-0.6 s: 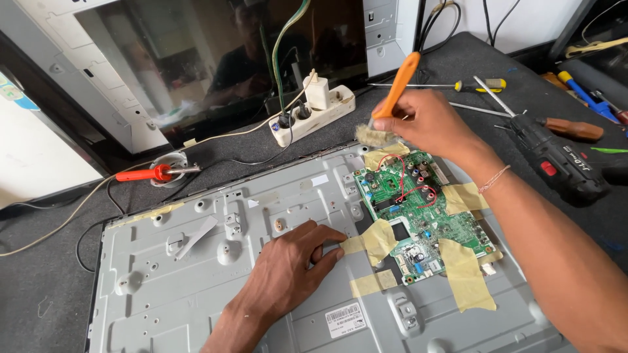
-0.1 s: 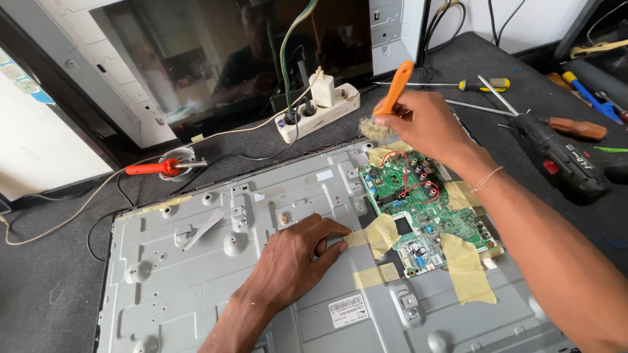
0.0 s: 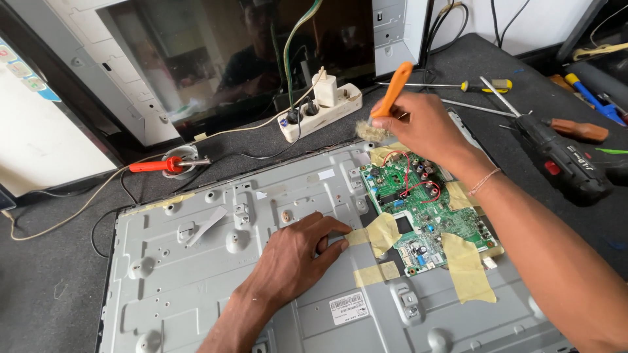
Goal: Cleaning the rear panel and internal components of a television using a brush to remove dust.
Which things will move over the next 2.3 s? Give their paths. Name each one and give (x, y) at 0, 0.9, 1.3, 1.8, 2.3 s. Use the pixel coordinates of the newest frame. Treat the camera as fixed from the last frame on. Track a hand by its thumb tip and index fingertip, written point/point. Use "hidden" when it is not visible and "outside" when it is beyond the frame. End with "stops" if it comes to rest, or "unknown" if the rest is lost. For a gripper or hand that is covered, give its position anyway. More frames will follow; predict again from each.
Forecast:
orange-handled brush: (388, 102) (383, 117) (368, 122) (363, 124) (349, 143)
right hand: (376, 123)/(374, 116) (384, 127)/(378, 122) (361, 138)/(356, 131) (350, 138)/(348, 127) (345, 148)/(334, 144)

